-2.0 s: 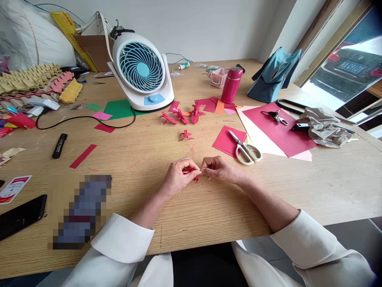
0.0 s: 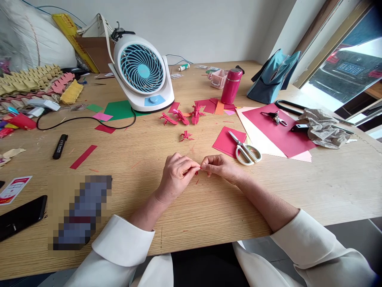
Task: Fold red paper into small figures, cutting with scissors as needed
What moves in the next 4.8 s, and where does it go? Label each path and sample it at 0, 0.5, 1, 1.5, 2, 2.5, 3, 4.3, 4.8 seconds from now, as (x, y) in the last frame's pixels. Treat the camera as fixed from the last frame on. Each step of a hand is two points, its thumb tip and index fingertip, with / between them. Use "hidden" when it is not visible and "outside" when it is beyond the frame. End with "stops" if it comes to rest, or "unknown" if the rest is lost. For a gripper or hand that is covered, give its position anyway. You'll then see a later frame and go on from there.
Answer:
left hand: (199, 167)/(199, 170) (200, 168)/(198, 171) (197, 169)/(196, 173) (195, 167)/(194, 172) (197, 167)/(195, 172) (196, 168)/(195, 173) (195, 167)/(194, 171) (188, 160)/(198, 158) (198, 168)/(198, 163)
right hand: (200, 167)/(203, 171) (201, 168)/(205, 172) (200, 169)/(204, 171) (202, 168)/(200, 169) (202, 168)/(200, 169) (202, 169)/(200, 171) (202, 169)/(200, 168) (199, 167)/(203, 176) (199, 172)/(198, 179)

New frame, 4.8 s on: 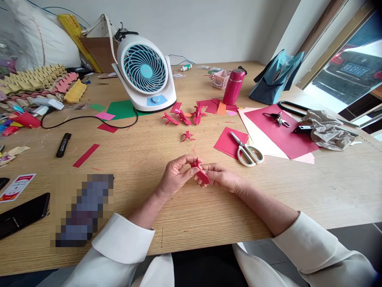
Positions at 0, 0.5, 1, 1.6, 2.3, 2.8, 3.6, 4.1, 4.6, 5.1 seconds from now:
right hand: (201, 172)/(199, 180) (204, 165)/(202, 163) (202, 167)/(203, 165) (203, 169)/(204, 168) (204, 169)/(204, 169) (201, 167)/(203, 168) (201, 166)/(204, 171) (202, 168)/(203, 171) stops

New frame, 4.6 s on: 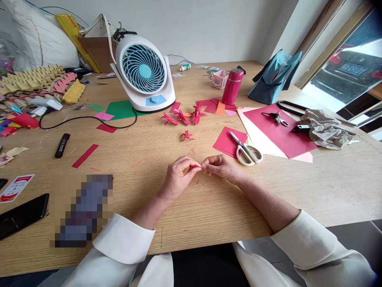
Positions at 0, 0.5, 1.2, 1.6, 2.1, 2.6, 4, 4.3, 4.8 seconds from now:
right hand: (200, 168)/(204, 172) (200, 169)/(203, 173) (199, 169)/(202, 172) (199, 169)/(203, 171) (199, 168)/(204, 172) (200, 168)/(204, 172) (201, 167)/(201, 169) (201, 166)/(202, 170) (193, 171)/(199, 173)

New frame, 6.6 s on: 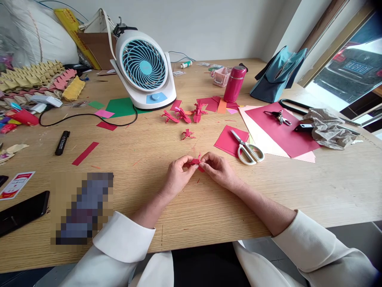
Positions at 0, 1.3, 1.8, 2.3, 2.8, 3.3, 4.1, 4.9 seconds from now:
left hand: (198, 165)/(199, 165) (199, 164)/(198, 166) (200, 164)/(197, 168) (199, 165)/(198, 166) (201, 166)/(197, 169) (204, 169)/(199, 173) (202, 166)/(198, 168) (200, 166)/(197, 169)

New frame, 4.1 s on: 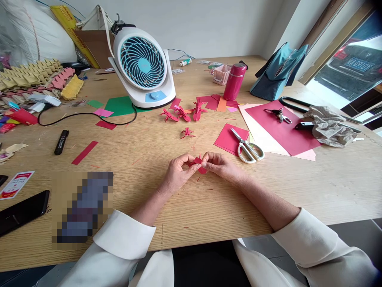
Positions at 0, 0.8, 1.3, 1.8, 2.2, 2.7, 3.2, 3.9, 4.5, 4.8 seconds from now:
left hand: (201, 165)/(198, 167) (200, 164)/(197, 167) (199, 164)/(197, 168) (199, 163)/(197, 166) (201, 164)/(199, 166) (201, 164)/(199, 164) (196, 161)/(191, 167) stops
right hand: (201, 166)/(204, 167) (199, 168)/(202, 169) (199, 168)/(203, 170) (198, 167)/(204, 168) (198, 168)/(204, 169) (198, 166)/(203, 167) (201, 160)/(204, 161) (201, 161)/(201, 161) (200, 166)/(199, 162) (199, 167)/(196, 163)

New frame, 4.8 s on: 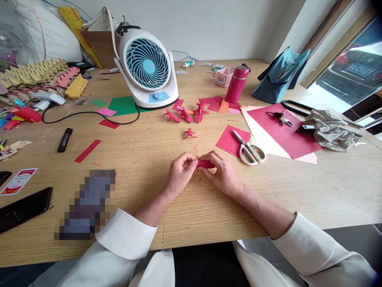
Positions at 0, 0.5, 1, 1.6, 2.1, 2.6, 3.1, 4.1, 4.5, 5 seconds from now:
small red folded paper figure: (204, 163) (203, 164) (202, 163) (206, 158) (210, 155) (209, 155) stops
small red folded paper figure: (189, 133) (189, 133) (189, 133) (189, 133) (188, 136) (188, 151) (193, 156) (195, 156) (197, 157) (198, 157)
left hand: (199, 161)/(195, 166) (199, 159)/(195, 165) (198, 158)/(195, 164) (186, 142)/(186, 138) (184, 135)/(194, 134) (188, 154)/(192, 152) (194, 159)/(198, 154) (194, 160)/(199, 156) stops
right hand: (201, 167)/(199, 163) (201, 167)/(197, 162) (201, 166)/(197, 160) (203, 160)/(201, 156) (206, 157)/(204, 154) (206, 157)/(204, 154) (205, 159)/(201, 156) (205, 159)/(200, 156) (206, 159)/(202, 157) (205, 161)/(203, 157)

